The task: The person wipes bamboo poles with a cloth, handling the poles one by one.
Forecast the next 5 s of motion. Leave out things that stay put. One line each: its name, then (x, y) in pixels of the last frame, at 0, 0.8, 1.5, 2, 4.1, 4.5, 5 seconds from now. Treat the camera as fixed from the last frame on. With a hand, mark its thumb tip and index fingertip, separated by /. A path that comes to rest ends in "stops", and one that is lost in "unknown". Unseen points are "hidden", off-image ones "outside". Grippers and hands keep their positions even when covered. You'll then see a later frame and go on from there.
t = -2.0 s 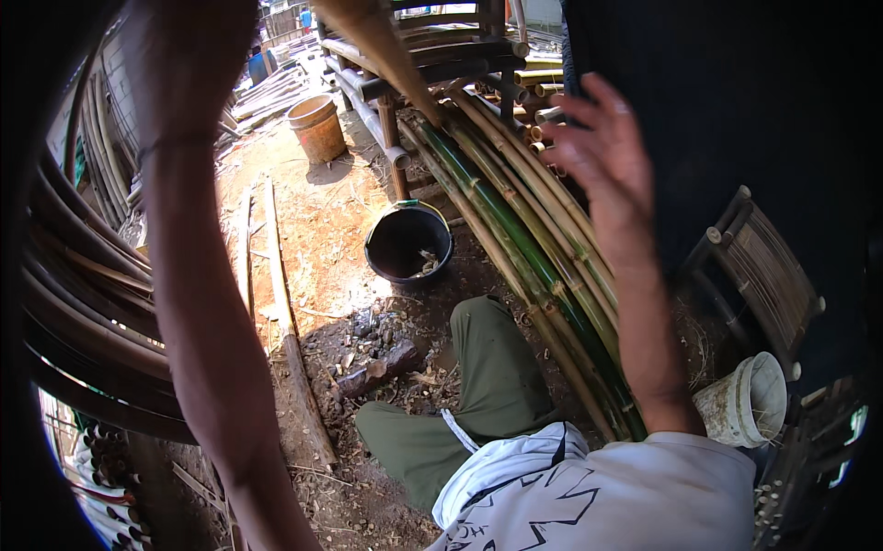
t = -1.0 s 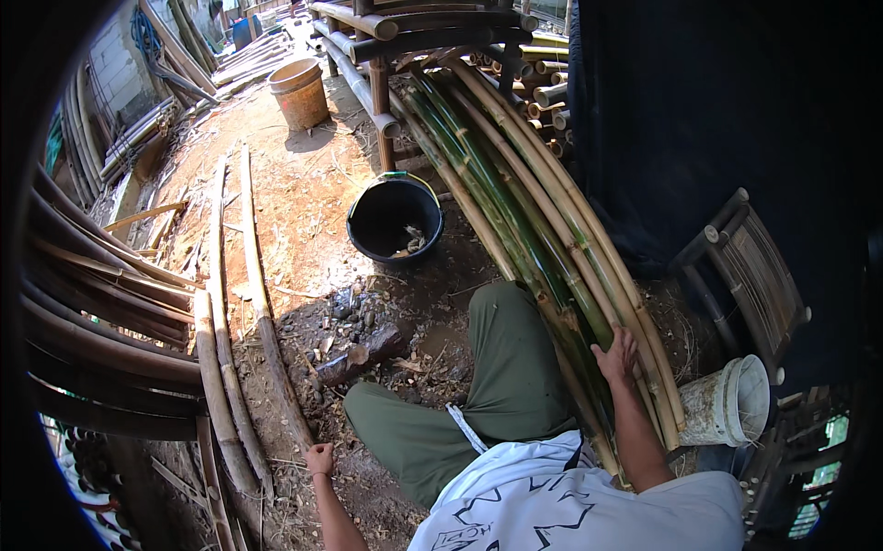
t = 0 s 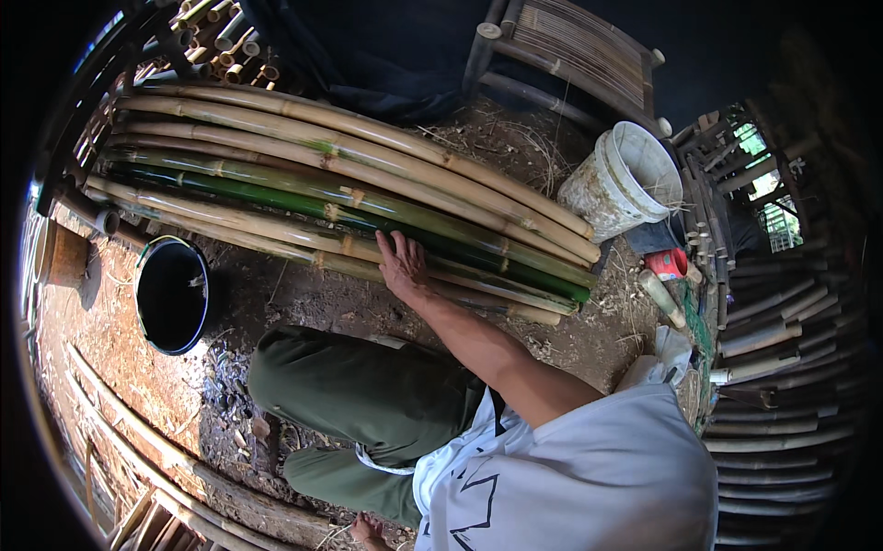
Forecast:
long brown bamboo pole: (207, 475) (207, 475) (184, 469) (188, 430) (200, 436) (193, 433) (191, 421)
crumpled pale cloth: (197, 284) (197, 284) (197, 284) (211, 273) (333, 470) (206, 402) (342, 483)
left hand: (356, 510)/(357, 511) (317, 509)/(312, 527) (318, 491)/(318, 506) (390, 449)/(370, 468) (353, 477)/(353, 457) (357, 483)/(360, 468) (355, 483)/(357, 465)
right hand: (382, 268)/(382, 231) (442, 249)/(431, 217) (279, 382)/(252, 366) (201, 277)/(182, 252) (337, 478)/(331, 476) (215, 406)/(214, 404) (333, 480)/(327, 484)

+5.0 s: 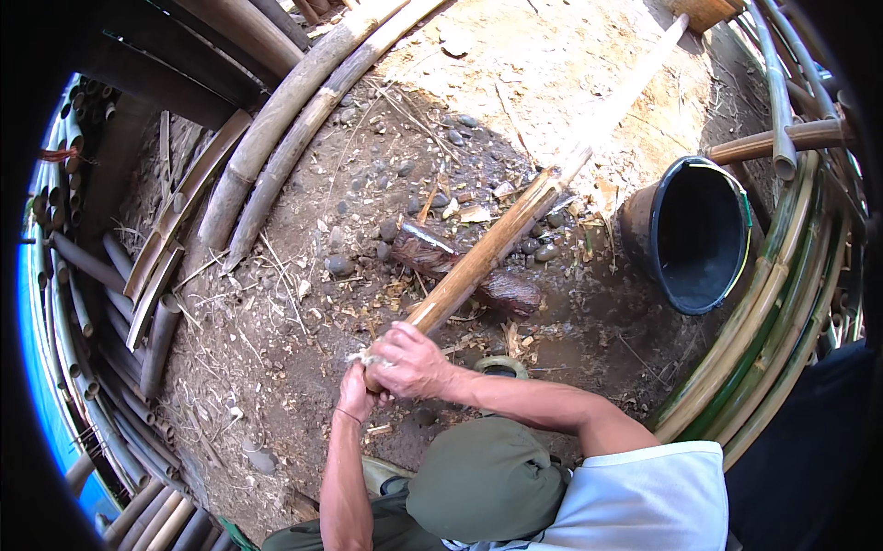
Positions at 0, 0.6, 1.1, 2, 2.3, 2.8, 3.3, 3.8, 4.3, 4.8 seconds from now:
long brown bamboo pole: (559, 179) (554, 177) (558, 174) (537, 179) (541, 182) (557, 177) (546, 162) (540, 170) (534, 165) (551, 162)
crumpled pale cloth: (370, 357) (372, 348) (503, 200) (377, 347) (504, 198) (557, 160) (497, 202) (406, 321) (392, 338) (537, 155)
left hand: (359, 349)/(382, 356) (354, 355)/(368, 351) (363, 354)/(382, 364) (361, 362)/(380, 357) (366, 356)/(383, 356) (380, 357)/(382, 357) (369, 354)/(393, 372) (365, 359)/(393, 363) (376, 360)/(404, 369) (416, 356)/(390, 343)
right hand: (384, 364)/(378, 352) (392, 348)/(380, 333) (503, 207)/(501, 204) (396, 351)/(388, 345) (492, 217)/(494, 217) (525, 176)/(527, 176) (490, 216)/(487, 212) (422, 326)/(417, 315) (405, 348)/(400, 337) (513, 162)/(513, 161)

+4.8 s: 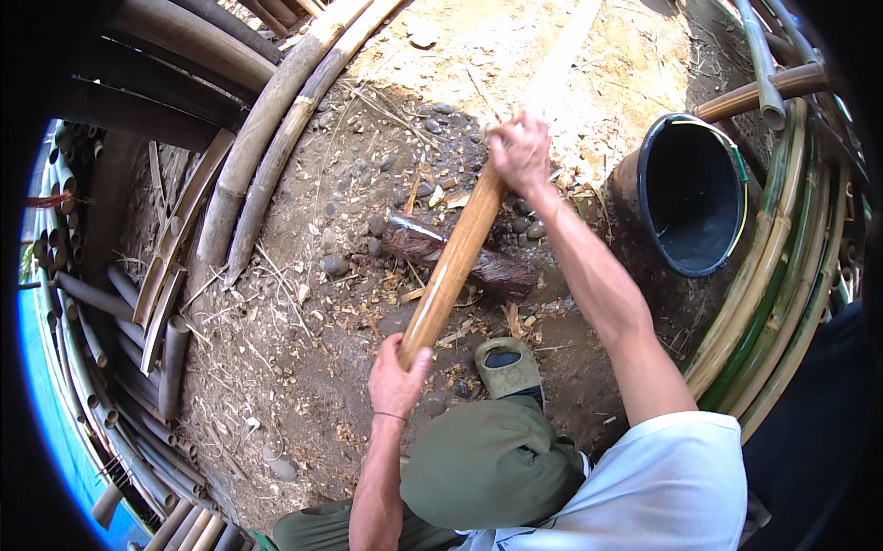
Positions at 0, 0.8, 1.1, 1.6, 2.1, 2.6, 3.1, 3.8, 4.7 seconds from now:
long brown bamboo pole: (521, 135) (498, 151) (501, 139) (483, 158) (469, 154) (477, 139) (500, 177) stops
black bucket: (683, 196) (683, 196) (683, 196) (683, 196) (683, 196) (683, 196) (676, 193) (639, 172) outside
crumpled pale cloth: (510, 131) (415, 287) (497, 131) (441, 225) (412, 281) (541, 95) outside stops
left hand: (417, 348)/(391, 338) (423, 377)/(391, 350) (427, 364)/(407, 333) (429, 360)/(395, 331) (432, 365)/(420, 341) (406, 382)/(382, 358) (323, 429)/(311, 411) (367, 343)/(363, 313) unknown
right hand: (490, 143)/(490, 141) (419, 298)/(423, 289) (492, 132)/(494, 132) (440, 238)/(443, 230) (425, 287)/(424, 279) (565, 95)/(557, 91) (717, 215)/(744, 204) (659, 281)/(645, 278) (849, 253)/(842, 252)

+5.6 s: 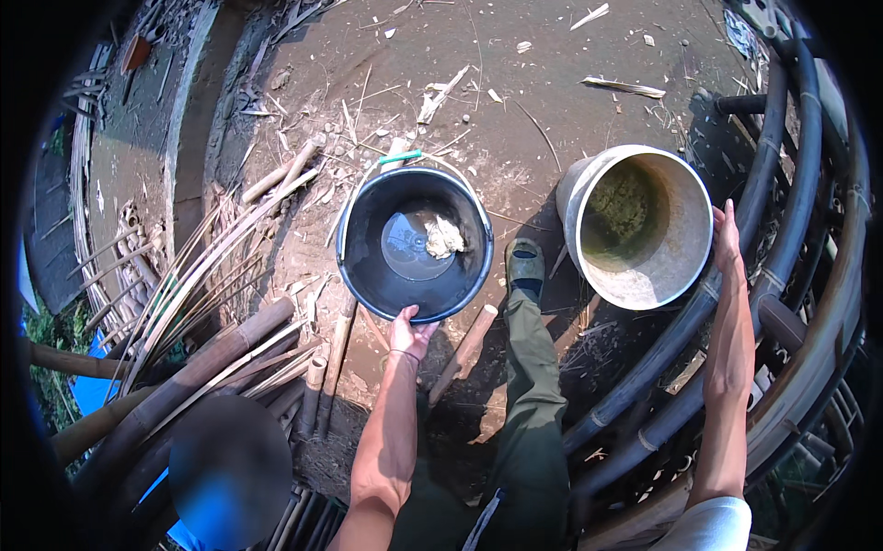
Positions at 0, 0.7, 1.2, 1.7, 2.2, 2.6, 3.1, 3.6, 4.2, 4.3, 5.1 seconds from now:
black bucket: (414, 244) (416, 234) (425, 234) (418, 245) (420, 242) (420, 239) (434, 248) (440, 253) (434, 243) (415, 246) (284, 399)
orange-stained white bucket: (637, 225) (594, 236) (550, 233) (525, 231) (514, 217) (526, 219) (656, 221) (635, 200) stops
left hand: (408, 309)/(410, 305) (409, 287)/(405, 287) (417, 283)/(409, 277) (414, 292)/(396, 280) (425, 286)/(397, 283) (407, 291)/(404, 288) (421, 298)/(422, 296) (403, 359)/(397, 353) (536, 499)/(540, 494) (544, 473)/(547, 468) (450, 522)/(453, 516)
right hand: (719, 200)/(702, 207) (663, 216)/(665, 216) (579, 235)/(623, 213) (527, 248)/(578, 221) (503, 224)/(560, 202) (546, 219)/(582, 203) (712, 213)/(705, 214) (541, 175)/(542, 127) (411, 254)/(426, 252) (383, 258)/(396, 256) (238, 409)/(245, 420)

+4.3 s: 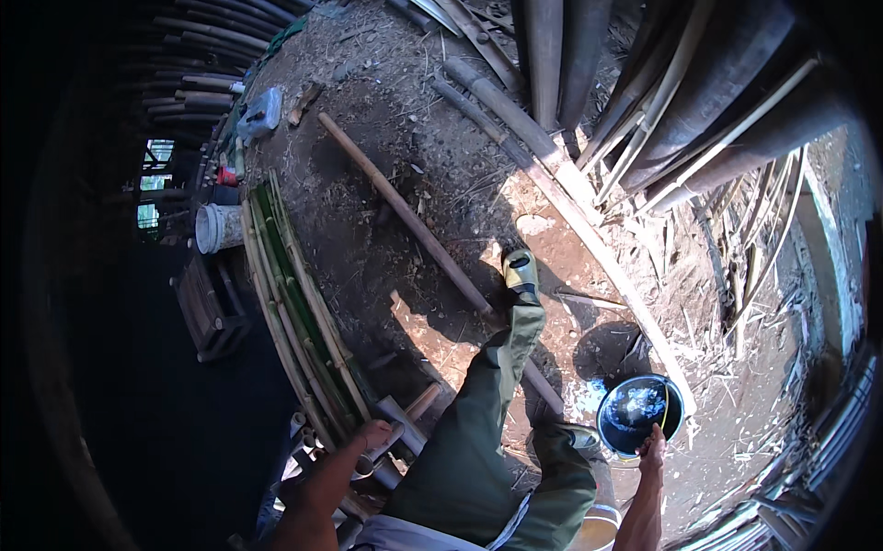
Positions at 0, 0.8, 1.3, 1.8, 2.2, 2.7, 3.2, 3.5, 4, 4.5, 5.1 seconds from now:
long brown bamboo pole: (441, 255) (441, 255) (441, 255) (441, 255) (441, 255) (441, 255) (444, 248) (441, 253) (390, 206) (386, 209) (421, 226)
black bucket: (640, 415) (611, 208) (465, 106) (292, 155) (267, 216) (308, 239) (323, 239) stops
small wooden block: (304, 103) (304, 103) (304, 103) (304, 103) (304, 103) (304, 103) (304, 103) (304, 103) (304, 103) (301, 97) (309, 79)
left hand: (386, 434)/(388, 433) (302, 317)/(308, 316) (229, 300)/(233, 301) (179, 163)/(179, 166) (197, 127)/(197, 128) (273, 87)/(282, 81) (323, 141)/(346, 130) (325, 131)/(339, 125) (300, 118)/(314, 109) (319, 88)/(307, 73) (325, 134)/(339, 127)
right hand: (657, 424)/(654, 439) (686, 202)/(678, 224) (508, 85)/(491, 100) (263, 191)/(240, 194) (254, 255)/(240, 253) (294, 272)/(287, 268) (302, 261)/(310, 271) (360, 254)/(364, 266) (377, 264)/(381, 269) (374, 269)/(377, 270) (323, 249)/(343, 247)

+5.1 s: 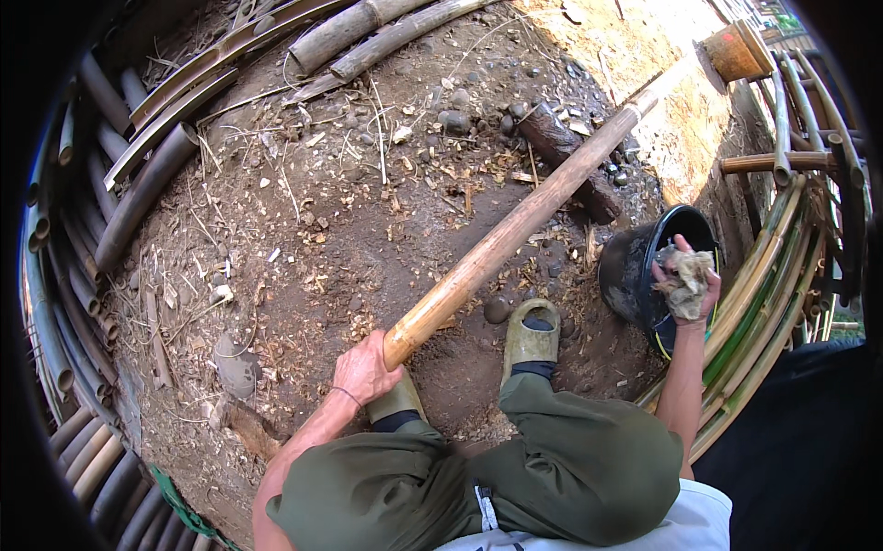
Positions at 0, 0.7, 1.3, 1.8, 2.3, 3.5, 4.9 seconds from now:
long brown bamboo pole: (545, 200) (514, 236) (530, 227) (524, 221) (507, 232) (496, 266) (493, 251)
crumpled pale cloth: (686, 281) (487, 248) (406, 308) (469, 231) (541, 187) (489, 235) (489, 232)
left hand: (402, 370)/(382, 338) (390, 353)/(368, 335) (387, 351)/(375, 312) (386, 346)/(370, 324) (365, 389)/(361, 368) (378, 390)/(361, 375) (354, 384)/(339, 353)
right hand: (699, 266)/(678, 237) (483, 239)/(486, 224) (398, 309)/(410, 285) (446, 241)/(456, 229) (534, 185)/(537, 175) (477, 233)/(487, 222) (481, 230)/(483, 221)

